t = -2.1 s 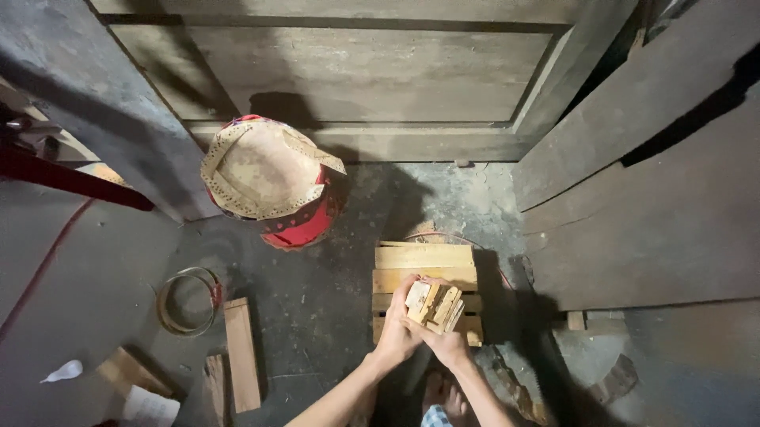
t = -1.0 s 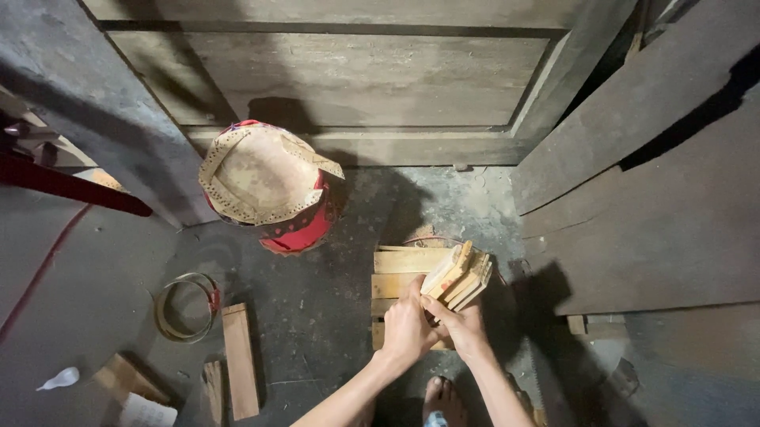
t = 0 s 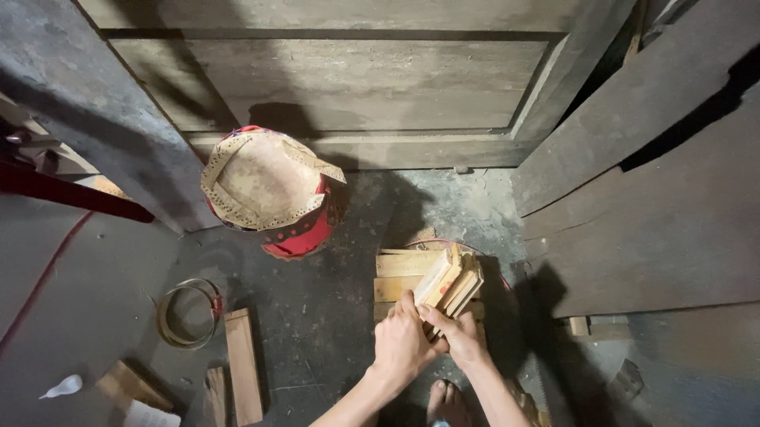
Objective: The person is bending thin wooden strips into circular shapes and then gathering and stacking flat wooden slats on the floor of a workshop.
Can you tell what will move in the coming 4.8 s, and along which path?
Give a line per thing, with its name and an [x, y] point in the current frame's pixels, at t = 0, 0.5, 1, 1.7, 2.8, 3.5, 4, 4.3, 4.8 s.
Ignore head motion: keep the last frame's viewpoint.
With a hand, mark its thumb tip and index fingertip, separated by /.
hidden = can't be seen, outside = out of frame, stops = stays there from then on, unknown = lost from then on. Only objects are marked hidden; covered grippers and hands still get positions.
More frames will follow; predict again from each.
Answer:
bundle of wooden slats: [448, 288] [443, 289] [440, 296] [438, 313] [461, 267] [437, 311] [450, 300] [452, 297] [444, 303]
left hand: [437, 343]/[409, 297] [435, 346]/[409, 299] [442, 347]/[416, 317] [442, 325]/[420, 284] [448, 329]/[449, 243] [441, 330]/[424, 282] [443, 323]/[428, 282] [434, 339]/[429, 290] [433, 343]/[410, 296]
right hand: [424, 313]/[425, 294] [421, 317]/[420, 298] [417, 317]/[418, 298] [428, 304]/[456, 306] [419, 289]/[454, 252] [404, 322]/[446, 291] [418, 316]/[462, 290] [422, 314]/[450, 294] [418, 320]/[424, 300]

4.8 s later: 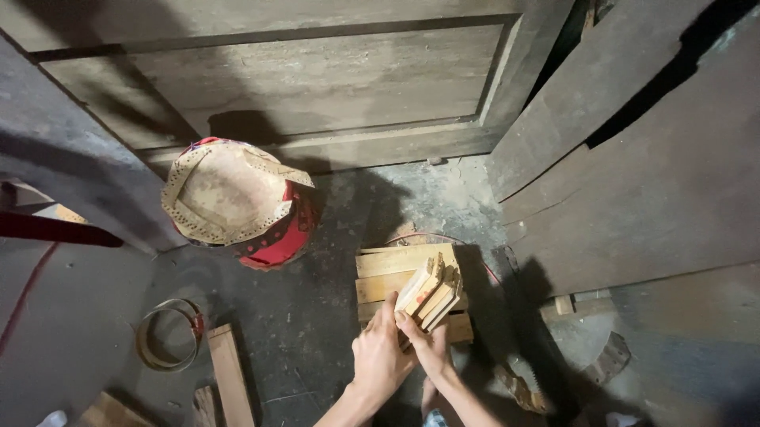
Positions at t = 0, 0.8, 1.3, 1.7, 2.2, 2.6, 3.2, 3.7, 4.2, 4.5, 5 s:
bundle of wooden slats: [427, 297] [414, 300] [390, 325] [390, 340] [385, 338] [378, 336] [309, 361] [315, 351] [323, 331] [320, 339] [323, 345]
single pale wooden slat: hidden hidden hidden hidden hidden hidden hidden [307, 311] [419, 289] [431, 291] [444, 281]
left hand: [419, 338]/[393, 293] [409, 346]/[387, 298] [376, 375]/[373, 331] [363, 389]/[375, 346] [353, 392]/[355, 349] [353, 384]/[351, 323] [293, 383]/[309, 328] [297, 346]/[282, 308] [341, 369]/[318, 294] [330, 374]/[316, 298] [329, 369]/[310, 345]
right hand: [402, 317]/[407, 296] [388, 325]/[395, 304] [426, 284]/[424, 261] [415, 300]/[407, 289] [411, 310]/[406, 297] [411, 314]/[405, 300] [351, 319]/[350, 314] [348, 293]/[344, 281] [474, 288]/[474, 282] [488, 296]/[486, 292] [500, 297]/[499, 292]

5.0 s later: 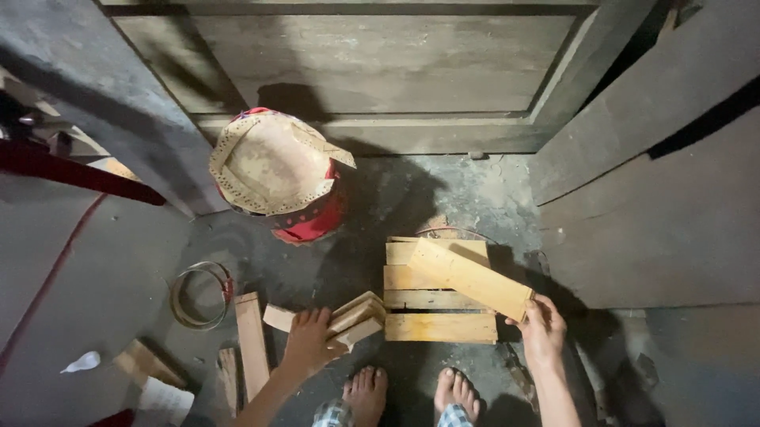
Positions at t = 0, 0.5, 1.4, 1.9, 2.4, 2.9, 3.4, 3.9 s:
bundle of wooden slats: [342, 325] [298, 313] stops
single pale wooden slat: [470, 279] [442, 287] [415, 269] [416, 275] [417, 275] [421, 277] [418, 277] [416, 274]
hand saw: [563, 336] [563, 336] [563, 336] [563, 336] [563, 336] [578, 376] [591, 378] [587, 386]
left hand: [346, 350]/[330, 323] [314, 312]/[285, 290] [424, 284]/[423, 255] [421, 287]/[424, 253] [410, 280]/[429, 255] [425, 284]/[432, 255] [428, 288]/[429, 255] [419, 286]/[424, 258]
right hand: [528, 302]/[527, 297] [501, 296]/[499, 290] [421, 387]/[437, 375] [630, 419]/[615, 412] outside [477, 374]/[484, 367] [443, 386]/[452, 378] [454, 373]/[454, 384]

